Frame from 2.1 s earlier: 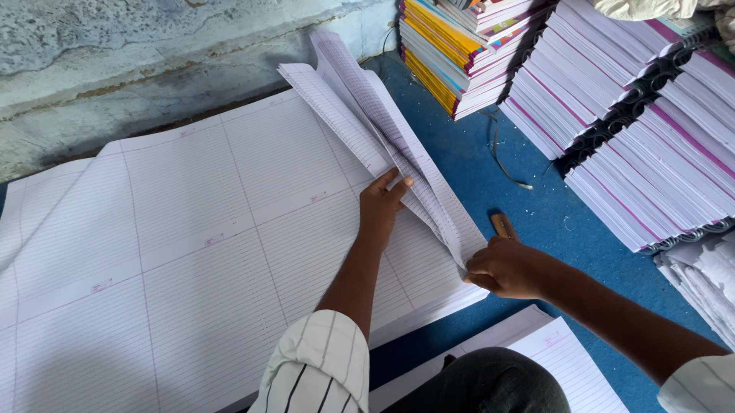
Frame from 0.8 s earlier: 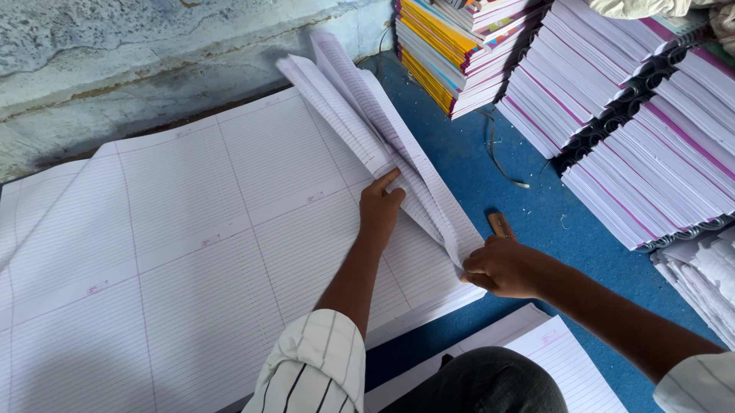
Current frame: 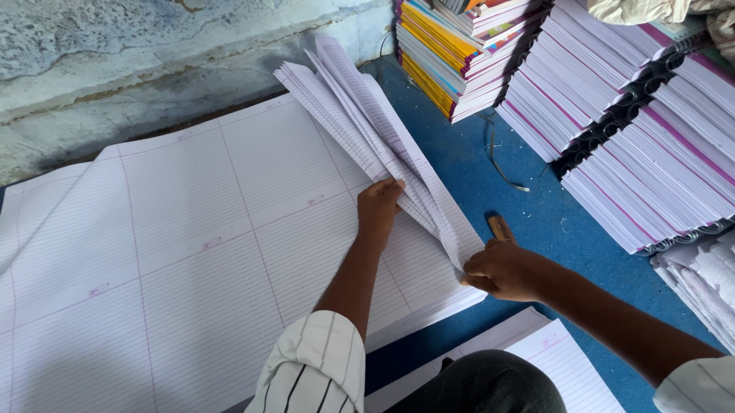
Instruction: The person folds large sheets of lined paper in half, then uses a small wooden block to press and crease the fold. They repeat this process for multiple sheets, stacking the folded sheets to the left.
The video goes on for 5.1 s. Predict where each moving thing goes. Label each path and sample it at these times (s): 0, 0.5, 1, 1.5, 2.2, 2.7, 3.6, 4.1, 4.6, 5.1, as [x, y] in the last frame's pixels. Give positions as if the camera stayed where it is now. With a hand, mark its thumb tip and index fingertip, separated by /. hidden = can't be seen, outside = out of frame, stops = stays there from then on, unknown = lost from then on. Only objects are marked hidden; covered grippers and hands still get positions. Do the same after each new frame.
left hand: [402, 183]/[406, 182] [403, 183]/[408, 190] [402, 181]/[406, 189] [399, 174]/[404, 172] [407, 178]/[379, 165] [466, 246]/[437, 194] [459, 300]/[440, 220] [456, 253]/[425, 214] [393, 194]/[392, 206] [337, 168]/[340, 182]
right hand: [469, 288]/[462, 285] [476, 269]/[486, 278] [447, 201]/[454, 220] [430, 174]/[439, 188] [437, 181]/[439, 186] [436, 178]/[437, 184] [444, 178]/[445, 192] [443, 183]/[447, 189] [413, 165]/[422, 171] [344, 184]/[360, 183]

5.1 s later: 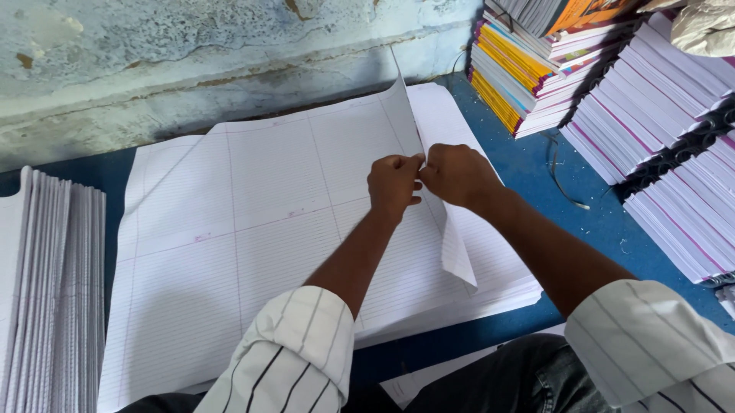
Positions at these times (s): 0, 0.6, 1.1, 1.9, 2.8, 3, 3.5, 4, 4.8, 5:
bunch of large lined paper sheets: [335, 204] [347, 213] [358, 204] [301, 221] [242, 234] [235, 238] [224, 242] stops
left hand: [421, 157]/[420, 170] [369, 173]/[366, 179] [319, 192]/[313, 201] [232, 240]/[226, 248] [163, 263]/[148, 269] [145, 262]/[128, 269] [129, 271]/[117, 276] stops
right hand: [423, 173]/[437, 175] [371, 199]/[382, 195] [344, 207]/[361, 202] [343, 220]/[357, 187] [298, 227]/[312, 191] [291, 227]/[305, 192] [280, 229]/[293, 193] [282, 228]/[293, 195] [286, 204]/[300, 180] [289, 207]/[301, 180]

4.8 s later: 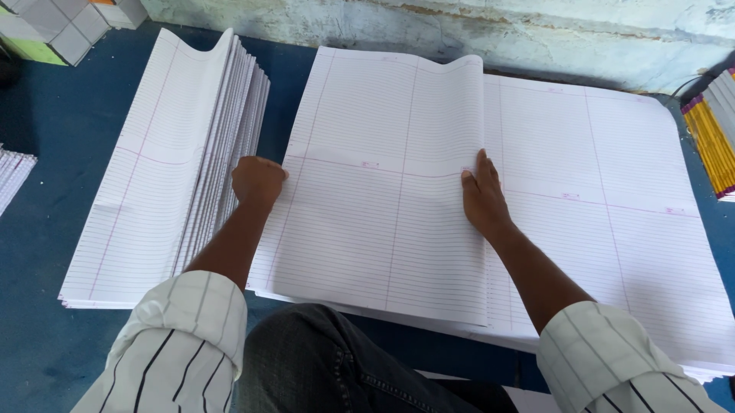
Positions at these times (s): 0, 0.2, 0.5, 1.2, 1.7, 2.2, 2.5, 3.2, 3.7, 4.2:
left hand: [284, 172]/[281, 174] [284, 172]/[282, 174] [283, 173]/[281, 173] [306, 171]/[301, 150] [400, 187]/[406, 168] [423, 222]/[418, 167] [420, 222]/[416, 169] [413, 225]/[418, 163] stops
right hand: [466, 170]/[484, 150] [464, 174]/[483, 151] [452, 185]/[481, 152] [443, 190]/[460, 164] [443, 189]/[460, 162] [441, 191]/[459, 163] [449, 188]/[470, 156] [631, 220]/[648, 206] [716, 293]/outside [705, 362]/outside

